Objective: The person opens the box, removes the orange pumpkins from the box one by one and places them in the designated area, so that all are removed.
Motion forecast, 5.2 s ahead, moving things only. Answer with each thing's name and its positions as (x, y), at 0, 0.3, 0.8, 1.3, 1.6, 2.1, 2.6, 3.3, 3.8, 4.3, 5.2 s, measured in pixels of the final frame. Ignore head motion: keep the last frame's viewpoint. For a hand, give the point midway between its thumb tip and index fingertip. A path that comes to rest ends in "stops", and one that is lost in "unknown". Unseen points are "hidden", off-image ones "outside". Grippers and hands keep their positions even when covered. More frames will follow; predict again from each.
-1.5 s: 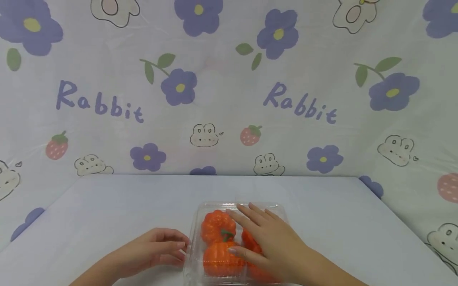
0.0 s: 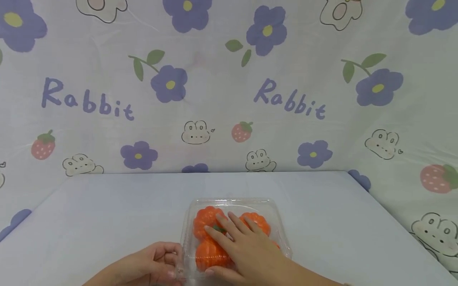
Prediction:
left hand: (189, 252) (192, 252) (190, 254) (189, 257) (188, 258) (188, 258) (188, 253) (193, 234) (195, 220) (194, 220) (190, 218)
right hand: (211, 237) (211, 237) (212, 237) (212, 238) (212, 238) (212, 236) (212, 237) (213, 234) (214, 234) (220, 235) (259, 224)

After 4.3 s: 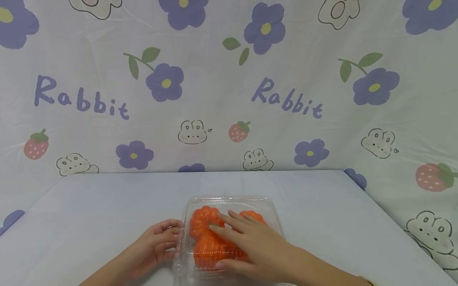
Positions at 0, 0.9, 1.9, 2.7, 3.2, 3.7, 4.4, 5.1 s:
right hand: (218, 236) (256, 224) (283, 239) (285, 239) (285, 240) (284, 242) (284, 243) (283, 234)

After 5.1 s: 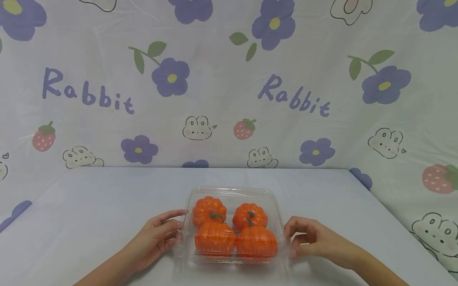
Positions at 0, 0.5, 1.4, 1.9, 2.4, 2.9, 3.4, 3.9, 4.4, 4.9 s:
clear plastic clamshell box: (233, 230) (232, 229) (233, 227) (233, 226) (233, 225) (232, 222) stops
left hand: (193, 209) (193, 209) (192, 202) (194, 199) stops
right hand: (287, 233) (284, 218) (283, 203) (281, 198) (278, 192) (277, 185) (275, 176) (273, 172) (272, 169) (272, 168)

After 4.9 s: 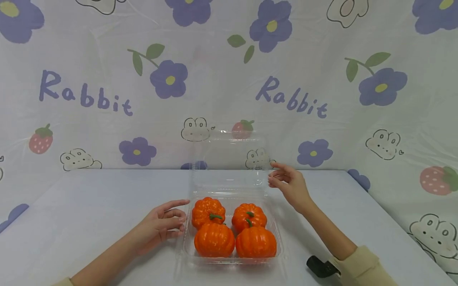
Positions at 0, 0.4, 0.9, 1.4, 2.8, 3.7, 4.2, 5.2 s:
right hand: (270, 170) (270, 170) (270, 171) (268, 175) (267, 178) (266, 179) (266, 182) (263, 184)

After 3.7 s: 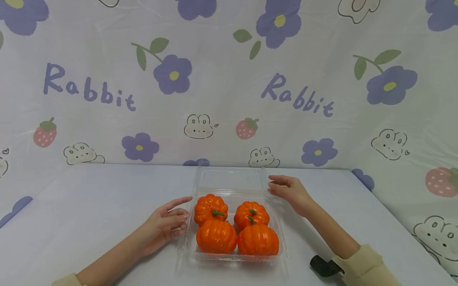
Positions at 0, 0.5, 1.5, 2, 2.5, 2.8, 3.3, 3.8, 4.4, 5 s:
small orange pumpkin: (251, 215) (251, 215) (251, 215) (251, 215) (251, 215) (251, 214) (252, 214) (251, 213) (252, 208) (256, 201)
right hand: (270, 178) (269, 181) (266, 183) (260, 192) (258, 199) (256, 204) (256, 206) (256, 204) (260, 199) (264, 189)

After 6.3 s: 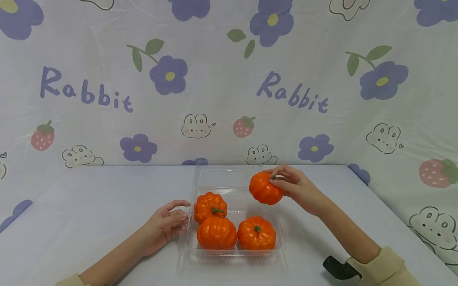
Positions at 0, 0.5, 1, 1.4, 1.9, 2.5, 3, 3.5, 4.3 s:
small orange pumpkin: (267, 188) (271, 186) (272, 187) (271, 187) (272, 187) (274, 187) (276, 188) (282, 183) (294, 179)
right hand: (272, 177) (274, 176) (273, 178) (272, 181) (272, 178) (274, 179) (277, 179) (282, 175) (292, 171)

